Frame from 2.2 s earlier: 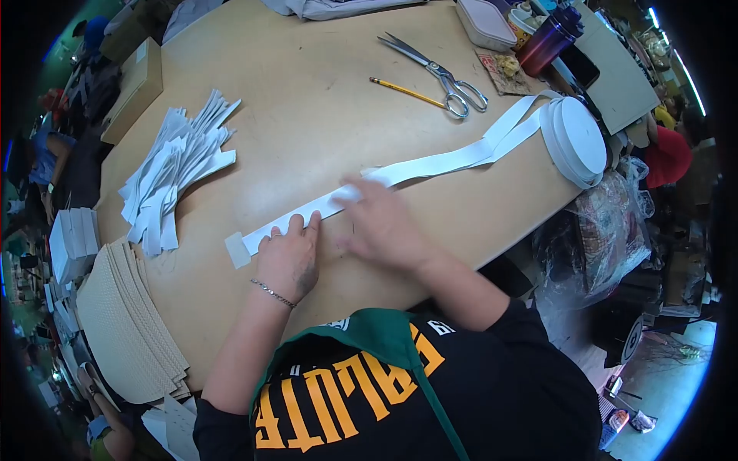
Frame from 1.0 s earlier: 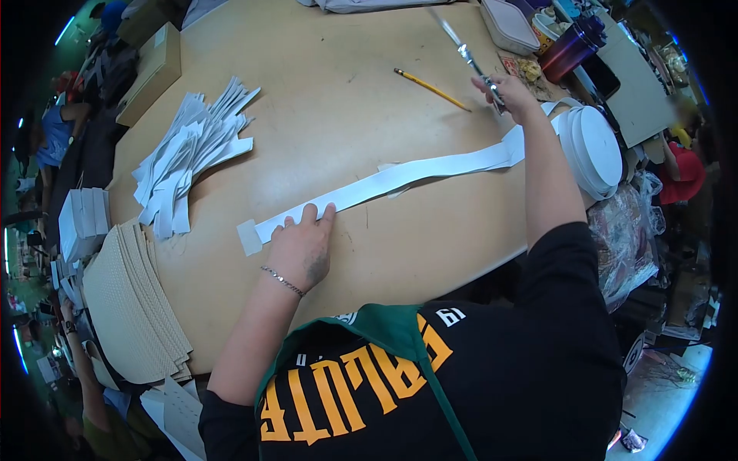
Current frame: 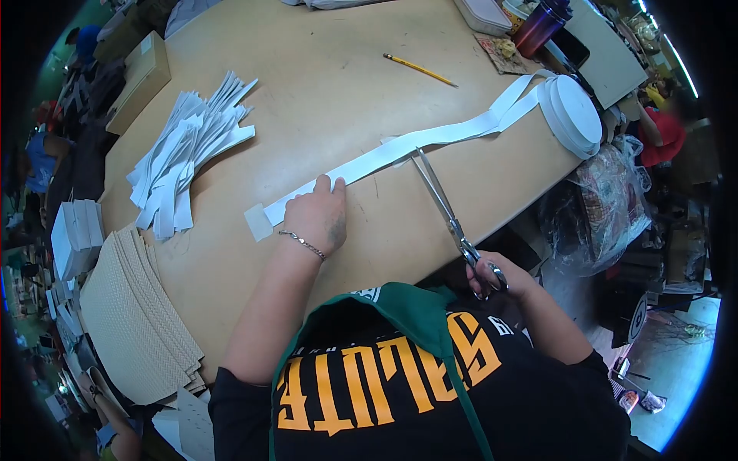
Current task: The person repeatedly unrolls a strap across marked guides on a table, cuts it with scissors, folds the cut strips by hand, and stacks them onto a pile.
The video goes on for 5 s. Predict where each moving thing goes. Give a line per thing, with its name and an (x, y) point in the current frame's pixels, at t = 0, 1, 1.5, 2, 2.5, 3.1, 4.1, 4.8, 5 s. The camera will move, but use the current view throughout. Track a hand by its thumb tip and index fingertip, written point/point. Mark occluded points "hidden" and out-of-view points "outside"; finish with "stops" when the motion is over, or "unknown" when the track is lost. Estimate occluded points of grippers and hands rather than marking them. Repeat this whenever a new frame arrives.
large silver scissors: (455, 228) (436, 225) (425, 212) (422, 206) (421, 203) (422, 208) (425, 202) stops
right hand: (471, 262)/(473, 279) (445, 264)/(451, 274) (429, 253)/(438, 266) (427, 249)/(436, 264) (429, 246)/(438, 263) (422, 252)/(440, 266) (433, 237)/(448, 260) stops

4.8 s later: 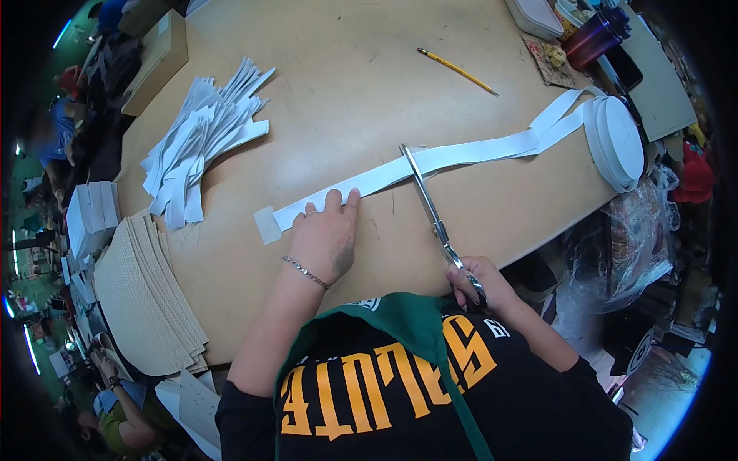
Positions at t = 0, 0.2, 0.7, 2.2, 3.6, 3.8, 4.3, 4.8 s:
large silver scissors: (439, 230) (439, 232) (440, 230) (483, 52) stops
long white doubled strap: (431, 158) (432, 159) (431, 158) (512, 137) stops
left hand: (336, 233)/(348, 193) (336, 232)/(347, 193) (335, 234)/(348, 193) (337, 234)/(346, 194) (337, 234)/(349, 193) (340, 234)/(346, 193) (356, 224)/(348, 193) (349, 234)/(342, 198)
right hand: (443, 268)/(455, 288) (438, 269)/(452, 288) (440, 267)/(456, 288) (457, 134)/(452, 119) (412, 210)/(409, 182) (412, 204)/(406, 184) (397, 178)/(387, 159) (389, 180)/(387, 166)

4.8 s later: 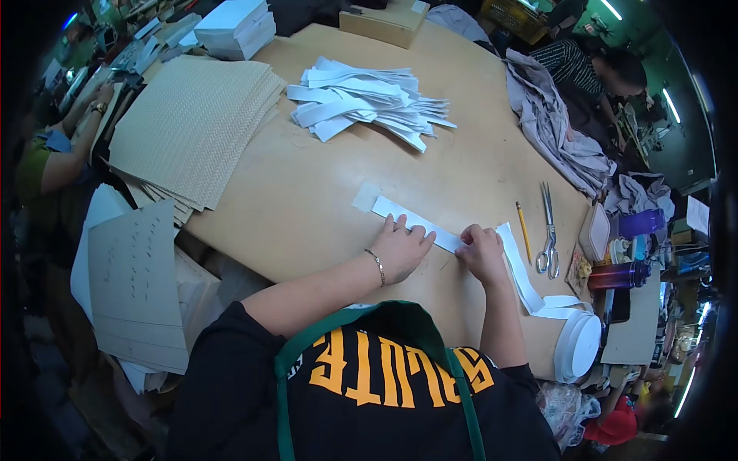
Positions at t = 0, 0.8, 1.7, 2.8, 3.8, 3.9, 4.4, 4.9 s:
short white strap strips: (422, 226) (388, 74) hidden hidden hidden hidden hidden hidden
left hand: (412, 255)/(428, 233) (363, 75)/(356, 77) (275, 371)/(302, 365) (312, 452)/(329, 443) unknown
right hand: (458, 251)/(465, 242) (442, 290)/(463, 261) outside outside unknown

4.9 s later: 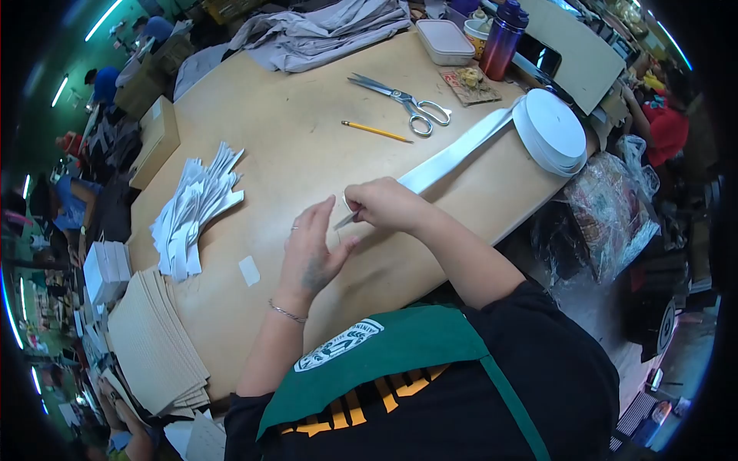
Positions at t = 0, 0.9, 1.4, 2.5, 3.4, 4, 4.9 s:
long white doubled strap: (432, 171) (434, 176) (398, 185) (367, 226) (353, 211) (352, 214) (332, 219)
left hand: (351, 235)/(332, 201) (358, 236)/(356, 238) (289, 268)/(293, 272) (268, 302)/(270, 310) (252, 254)/(259, 254) (245, 254)/(261, 256) (237, 252)/(248, 250)
right hand: (356, 214)/(359, 205) (514, 136)/(531, 101) (538, 164)/(540, 132) (545, 164)/(549, 135) (269, 247)/(278, 246) (270, 247)/(280, 243) (326, 225)/(342, 210)

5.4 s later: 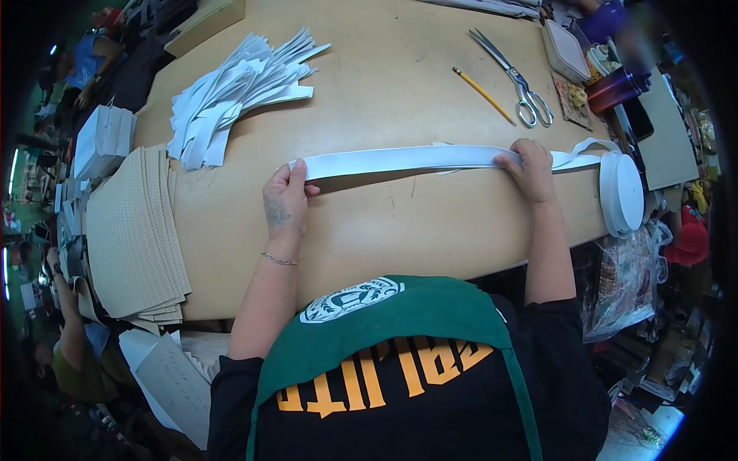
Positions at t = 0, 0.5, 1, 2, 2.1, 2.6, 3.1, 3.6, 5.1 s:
long white doubled strap: (450, 157) (438, 150) (426, 155) (426, 162) (443, 159) (436, 153) (391, 157) (409, 181) (434, 175)
left hand: (301, 161)/(312, 163) (295, 156)/(312, 162) (302, 162)/(314, 169) (280, 188)/(283, 190) (282, 183)/(284, 187) (242, 190)/(243, 192) (247, 204)/(255, 206) (292, 178)/(298, 184) (311, 181)/(315, 193)
right hand: (497, 159)/(514, 155) (351, 179)/(349, 154) (339, 181)/(333, 169) (430, 144)/(430, 111) (554, 130)/(581, 120) (612, 217)/(625, 192) (399, 176)/(394, 129) (479, 196)/(475, 181) (327, 197)/(322, 181)

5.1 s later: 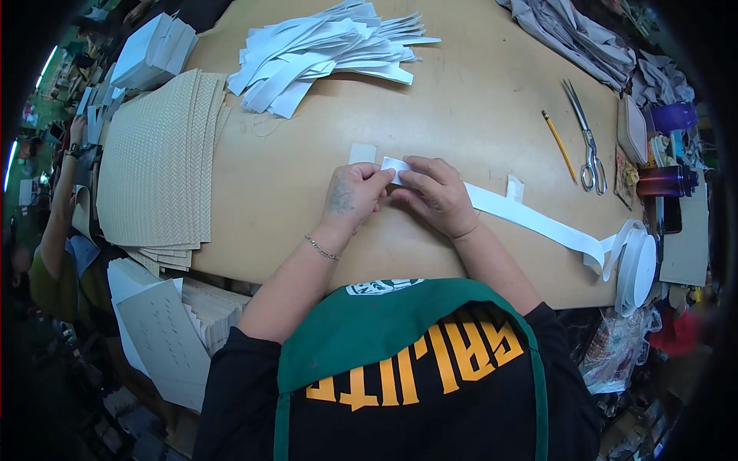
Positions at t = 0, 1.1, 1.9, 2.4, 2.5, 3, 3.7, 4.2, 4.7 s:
long white doubled strap: (513, 211) (501, 195) (497, 191) stops
left hand: (392, 171)/(391, 184) (374, 179)/(369, 173) (371, 177)/(369, 174) (364, 173)/(364, 170) (361, 173)/(360, 169) (364, 177)/(368, 166) (365, 177)/(370, 160) stops
right hand: (403, 192)/(407, 177) (399, 180)/(395, 170) (394, 177)/(389, 166) stops

